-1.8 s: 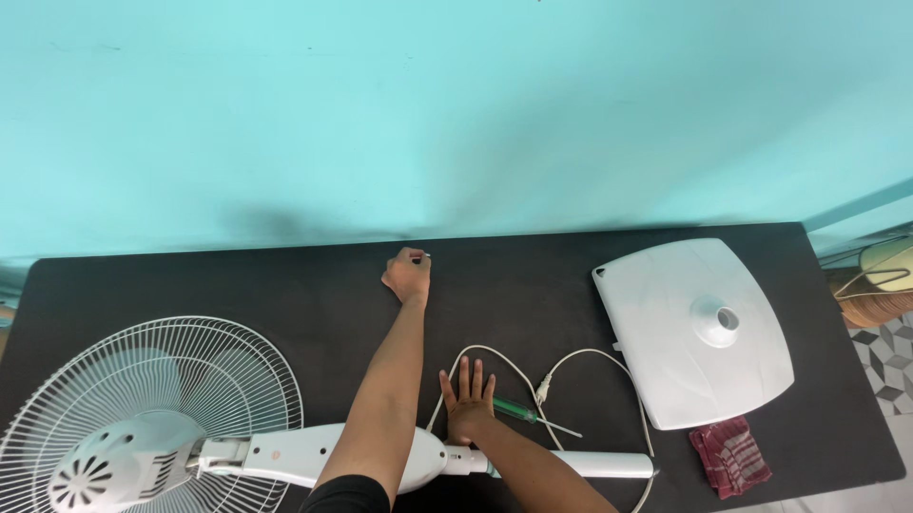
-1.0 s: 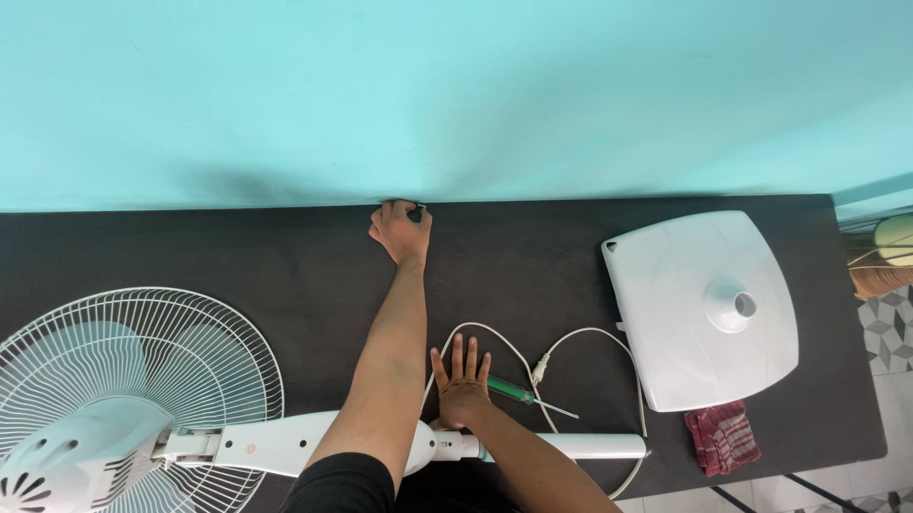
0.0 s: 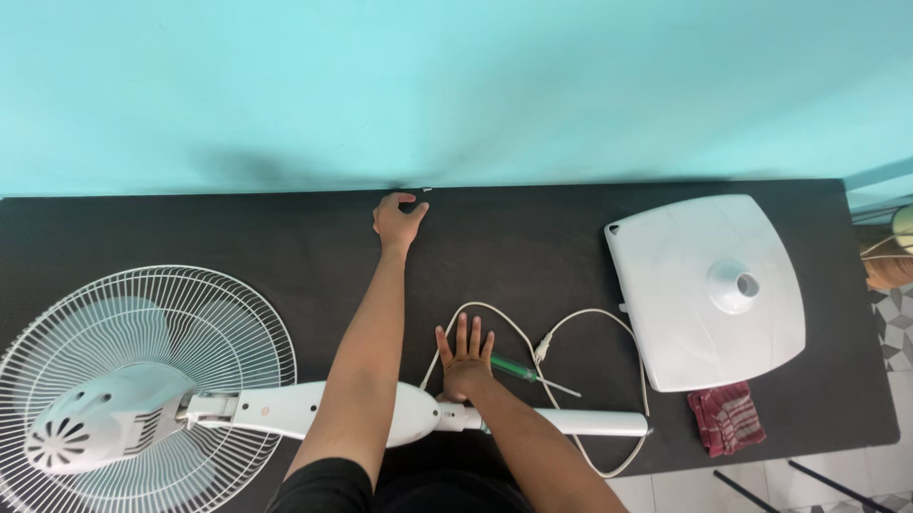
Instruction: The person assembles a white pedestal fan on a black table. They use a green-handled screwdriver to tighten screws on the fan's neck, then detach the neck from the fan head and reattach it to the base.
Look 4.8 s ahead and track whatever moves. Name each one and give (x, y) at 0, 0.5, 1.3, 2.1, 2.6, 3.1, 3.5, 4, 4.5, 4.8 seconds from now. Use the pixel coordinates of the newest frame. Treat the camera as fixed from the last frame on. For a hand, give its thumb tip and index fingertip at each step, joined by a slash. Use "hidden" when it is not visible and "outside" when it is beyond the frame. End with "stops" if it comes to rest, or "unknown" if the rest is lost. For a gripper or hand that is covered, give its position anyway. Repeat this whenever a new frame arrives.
white fan head with grille, neck and cord: (171, 413) (171, 413) (176, 401) (171, 391) (161, 403) (164, 395) (149, 399) (155, 404) (159, 417) (153, 423)
white pole with mint collar: (568, 422) (568, 422) (572, 398) (560, 397) (561, 397) (564, 405) (571, 411) (651, 412) (457, 301) (415, 276)
left hand: (423, 203)/(409, 196) (408, 415)/(404, 343) (415, 420)/(413, 343) (396, 412)/(397, 344) (394, 419)/(395, 347) (440, 372)/(443, 373) (431, 382)/(439, 377) (434, 388)/(442, 377) (454, 401)/(459, 376) (461, 409)/(463, 387)
right hand: (433, 400)/(440, 325) (440, 373)/(431, 308) (490, 379)/(494, 349) (515, 391)/(518, 377) (512, 403)/(512, 373) (521, 407)/(512, 385) (527, 409)/(519, 390) (605, 392)/(607, 379) (437, 299)/(422, 285) (395, 274)/(387, 266)

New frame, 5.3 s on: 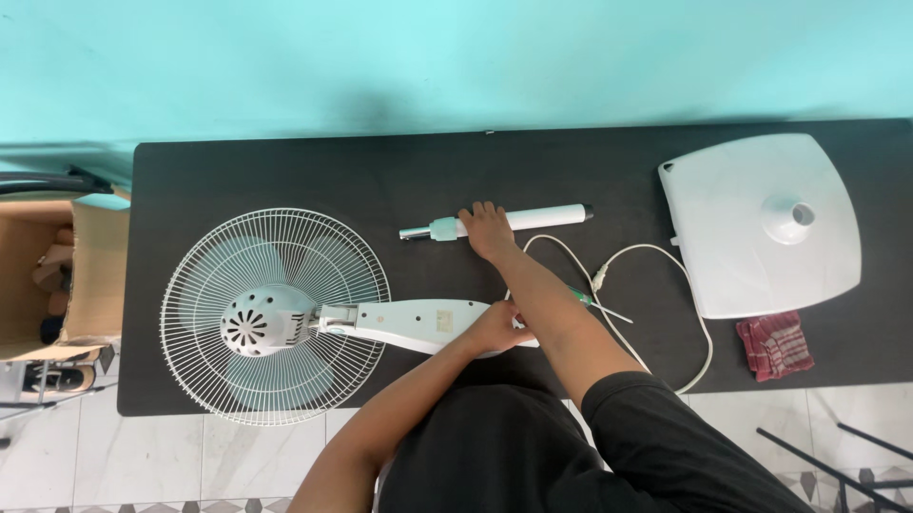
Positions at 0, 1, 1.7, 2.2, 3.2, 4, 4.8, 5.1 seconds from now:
white fan head with grille, neck and cord: (310, 319) (308, 322) (290, 306) (308, 307) (308, 332) (388, 301) (846, 311) (800, 298)
white pole with mint collar: (498, 222) (504, 248) stops
green-handled screwdriver: (591, 304) (572, 298) (562, 283) (485, 258) (499, 265) (499, 265) (498, 293) (456, 293)
left hand: (539, 333)/(541, 322) (533, 333)/(530, 329) (385, 329)/(381, 322) (336, 327)/(334, 319) (383, 353)/(410, 355) (428, 337)/(434, 319) (510, 312)/(517, 290) (461, 298)/(458, 288)
right hand: (474, 225)/(464, 214) (579, 313)/(574, 293) (574, 295)/(572, 280) (509, 262)/(494, 251) (341, 343)/(362, 333) (423, 323)/(427, 296) (717, 292)/(723, 275) (689, 288)/(689, 279)

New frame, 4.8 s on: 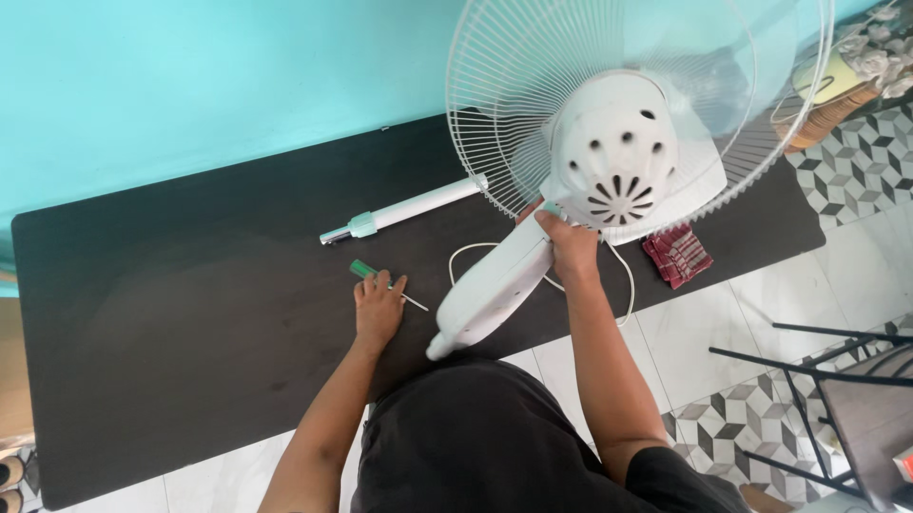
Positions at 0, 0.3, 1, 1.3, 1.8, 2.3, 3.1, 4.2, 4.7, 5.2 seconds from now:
white fan head with grille, neck and cord: (573, 185) (557, 188) (523, 207) (512, 210) (499, 205) (500, 203) (471, 219) stops
white pole with mint collar: (407, 209) (407, 209) (393, 221) (362, 232) (339, 243) (335, 232) (355, 222) (374, 233) (364, 253) (377, 305)
green-handled screwdriver: (382, 282) (338, 291) (278, 308) stops
left hand: (404, 299)/(404, 277) (355, 298)/(349, 290) (376, 247)/(366, 219) (339, 256)/(329, 237) (311, 290)/(281, 269) (284, 332)/(252, 316) (329, 264)/(320, 235) (412, 320)/(406, 289) (345, 292)/(365, 307) (376, 330)/(345, 286)
right hand: (540, 219)/(541, 203) (527, 225)/(526, 217) (508, 242)/(508, 240) (502, 237)/(502, 235) (493, 225)/(490, 226) (491, 209)/(484, 218) (459, 293)/(447, 300) (411, 337)/(402, 319) (426, 338)/(413, 326) (457, 352)/(447, 323)

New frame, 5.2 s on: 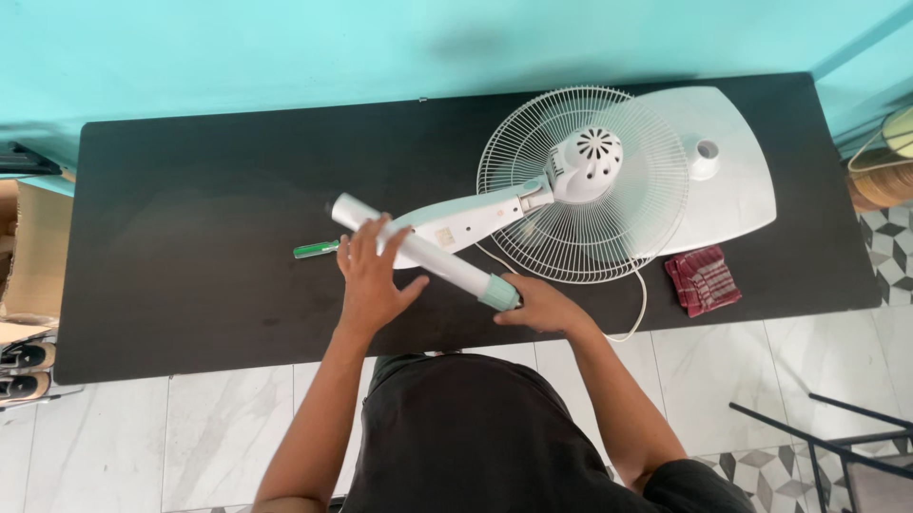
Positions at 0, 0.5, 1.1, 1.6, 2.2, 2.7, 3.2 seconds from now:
white pole with mint collar: (428, 256) (438, 293) (427, 264) (437, 270) (457, 272) (452, 282) (419, 259)
left hand: (424, 280)/(404, 229) (418, 313)/(417, 277) (422, 292)/(419, 257) (446, 294)/(423, 282) (447, 309)/(450, 292) (439, 331)/(446, 319) (417, 277)/(409, 247)
right hand: (498, 318)/(493, 288) (519, 313)/(501, 285) (506, 277)/(487, 250) (485, 255)/(507, 210) (473, 234)/(486, 215) (482, 267)/(461, 223) (488, 235)/(483, 224)

